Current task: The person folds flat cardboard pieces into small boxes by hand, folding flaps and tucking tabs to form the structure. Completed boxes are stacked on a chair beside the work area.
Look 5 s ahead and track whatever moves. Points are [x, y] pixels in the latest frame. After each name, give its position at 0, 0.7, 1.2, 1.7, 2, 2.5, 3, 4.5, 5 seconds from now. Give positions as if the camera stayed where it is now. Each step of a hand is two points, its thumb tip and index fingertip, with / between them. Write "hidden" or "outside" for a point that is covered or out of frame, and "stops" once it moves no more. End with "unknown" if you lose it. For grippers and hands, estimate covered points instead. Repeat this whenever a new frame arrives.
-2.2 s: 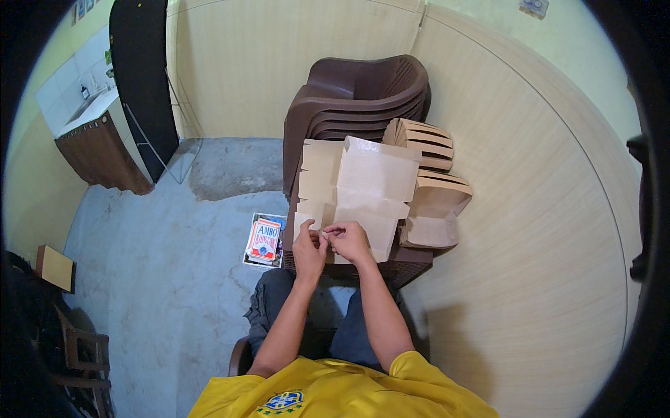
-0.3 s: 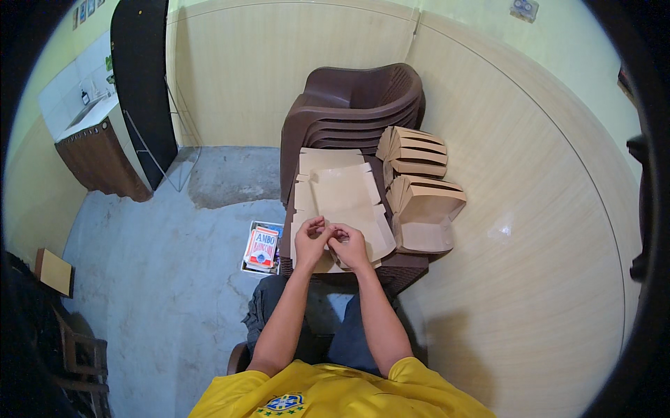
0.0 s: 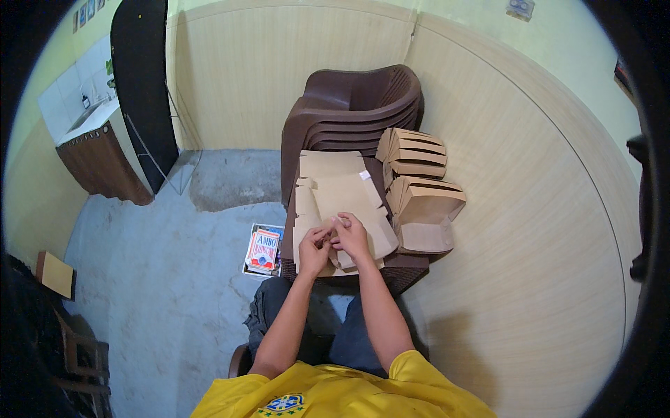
brown cardboard clamshell box: [348, 216] [362, 221] [364, 225] [362, 225] [362, 224] [362, 225] [338, 225] [332, 229] [328, 228]
left hand: [332, 240]/[330, 227] [321, 231]/[318, 228] [323, 235]/[317, 231] [327, 240]/[319, 230] [326, 236]/[321, 237] [326, 233]/[322, 236] [302, 224]/[297, 221] [363, 233]/[352, 236] [354, 235]/[350, 238]
right hand: [334, 222]/[333, 221] [332, 233]/[329, 235] [328, 243]/[328, 237] [328, 238]/[327, 237] [327, 235]/[325, 236] [329, 236]/[328, 241] [370, 229]/[381, 228] [368, 235]/[364, 232] [358, 246]/[363, 237]

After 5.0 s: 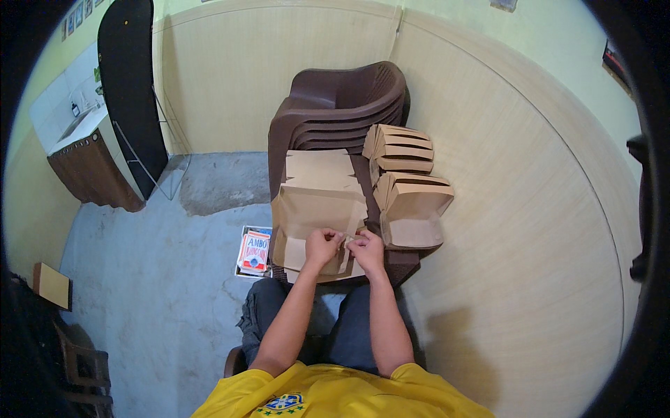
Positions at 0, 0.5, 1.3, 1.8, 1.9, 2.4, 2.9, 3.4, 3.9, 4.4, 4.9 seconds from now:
brown cardboard clamshell box: [316, 227] [311, 234] [310, 233] [313, 233] [314, 233] [306, 230] [302, 228] [296, 230] stops
left hand: [343, 233]/[339, 236] [337, 234]/[338, 238] [339, 239]/[339, 237] [338, 242]/[336, 237] [339, 241]/[336, 238] [348, 207]/[346, 216] [343, 223]/[342, 218] [340, 223]/[340, 222] [338, 228]/[338, 227] stops
right hand: [347, 244]/[352, 235] [344, 241]/[352, 234] [344, 238]/[348, 237] [348, 228]/[356, 222] [352, 221]/[361, 216] [351, 226]/[354, 218] [352, 223]/[351, 222] [350, 223]/[348, 224] stops

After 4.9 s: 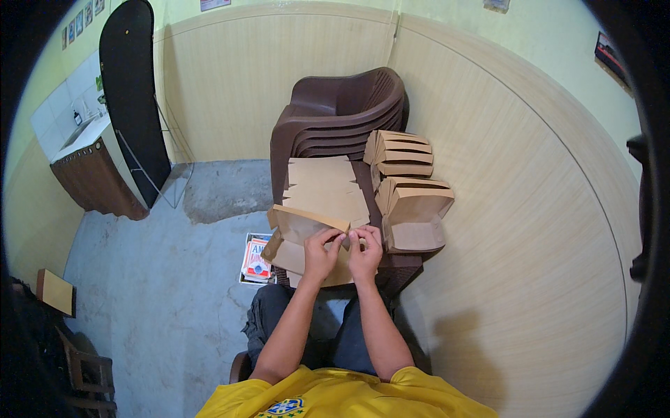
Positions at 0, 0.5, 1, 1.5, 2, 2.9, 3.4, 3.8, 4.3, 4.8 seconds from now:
brown cardboard clamshell box: [298, 240] [298, 241] [296, 244] [297, 251] [298, 241] [300, 245] [298, 241] [323, 235] [313, 241] [307, 238]
left hand: [342, 236]/[341, 233] [341, 237]/[339, 234] [340, 237]/[340, 234] [338, 238]/[336, 232] [335, 232]/[336, 233] [344, 231]/[340, 230] [341, 232]/[337, 231] [351, 267]/[354, 263] [329, 269]/[325, 267] [344, 264]/[340, 252]
right hand: [350, 232]/[353, 233] [349, 233]/[351, 235] [347, 234]/[349, 231] [347, 235]/[348, 232] [342, 235]/[342, 233] [341, 235]/[343, 227] [345, 239]/[348, 222] [364, 226]/[373, 208] [357, 237]/[359, 229] [346, 245]/[344, 246]

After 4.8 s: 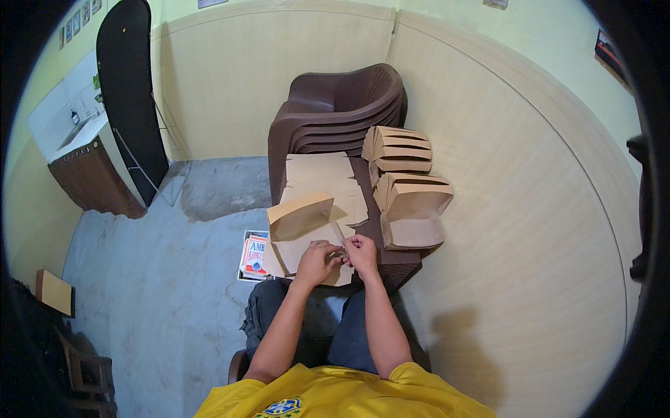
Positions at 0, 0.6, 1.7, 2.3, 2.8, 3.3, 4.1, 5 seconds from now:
brown cardboard clamshell box: [305, 235] [302, 232] [297, 231] [297, 234] [298, 233] [319, 243] [319, 252] [360, 240]
left hand: [343, 261]/[338, 249] [336, 251]/[333, 245] [331, 252]/[329, 248] [330, 251]/[327, 246] [326, 255]/[328, 250] [296, 279]/[298, 275] [275, 244]/[287, 237] [335, 248]/[346, 231]
right hand: [344, 242]/[343, 243] [343, 244]/[345, 240] [338, 248]/[337, 245] [335, 250]/[334, 247] [330, 248]/[337, 242] [344, 223]/[369, 193] [355, 244]/[357, 244] [377, 241]/[383, 239]

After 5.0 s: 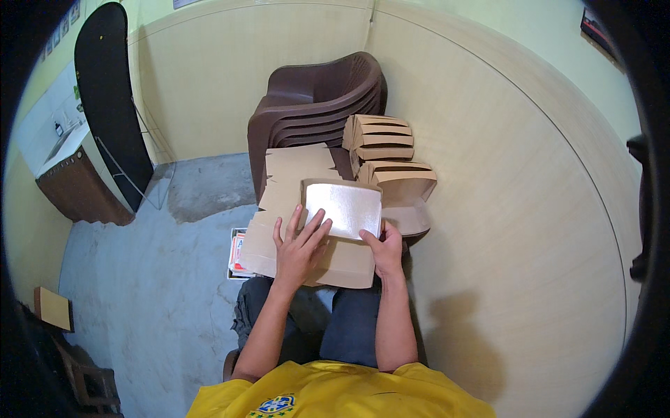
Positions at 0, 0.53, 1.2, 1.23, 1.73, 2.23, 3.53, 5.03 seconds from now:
brown cardboard clamshell box: [341, 232] [384, 210] [411, 199] [411, 198] [406, 192] [399, 202] stops
flat cardboard box blank: [288, 199] [288, 199] [288, 199] [288, 199] [288, 199] [288, 199] [301, 201] [301, 199]
left hand: [317, 242]/[327, 223] [364, 221]/[365, 203] [382, 205]/[383, 190] [380, 203]/[381, 189] [376, 192]/[375, 175] [367, 205]/[355, 177] [302, 262]/[302, 249] [284, 247]/[266, 227]
right hand: [360, 232]/[366, 230] [418, 235]/[427, 224] [413, 242]/[430, 227] [411, 241]/[425, 229] [394, 234]/[395, 229] [388, 229]/[390, 222] [339, 252]/[329, 235] [332, 241]/[344, 236]

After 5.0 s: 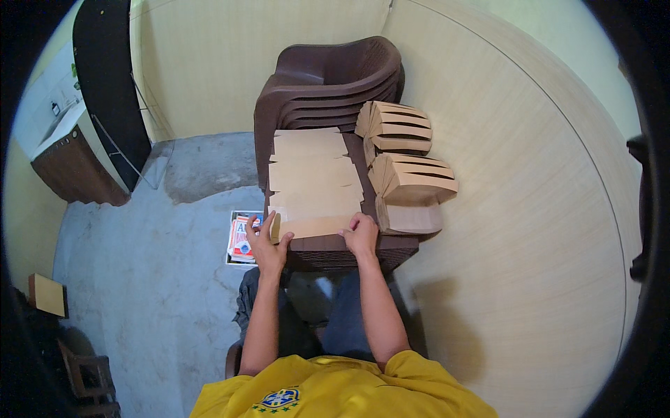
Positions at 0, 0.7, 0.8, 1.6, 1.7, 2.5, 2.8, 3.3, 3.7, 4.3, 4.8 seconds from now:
left hand: [292, 236]/[273, 214] [282, 245]/[278, 228] [285, 244]/[278, 228] [293, 243]/[293, 239] [293, 243]/[294, 239] [307, 253]/[308, 238] [342, 246]/[343, 233] [343, 238]/[346, 228] stops
right hand: [340, 231]/[353, 227] [344, 230]/[355, 215] [345, 231]/[354, 215] [350, 234]/[352, 218] [352, 234]/[350, 220] [354, 236]/[360, 223] [356, 236]/[360, 223] [354, 247]/[362, 221] [355, 255]/[366, 221] [356, 255]/[359, 224] [361, 260]/[360, 228]

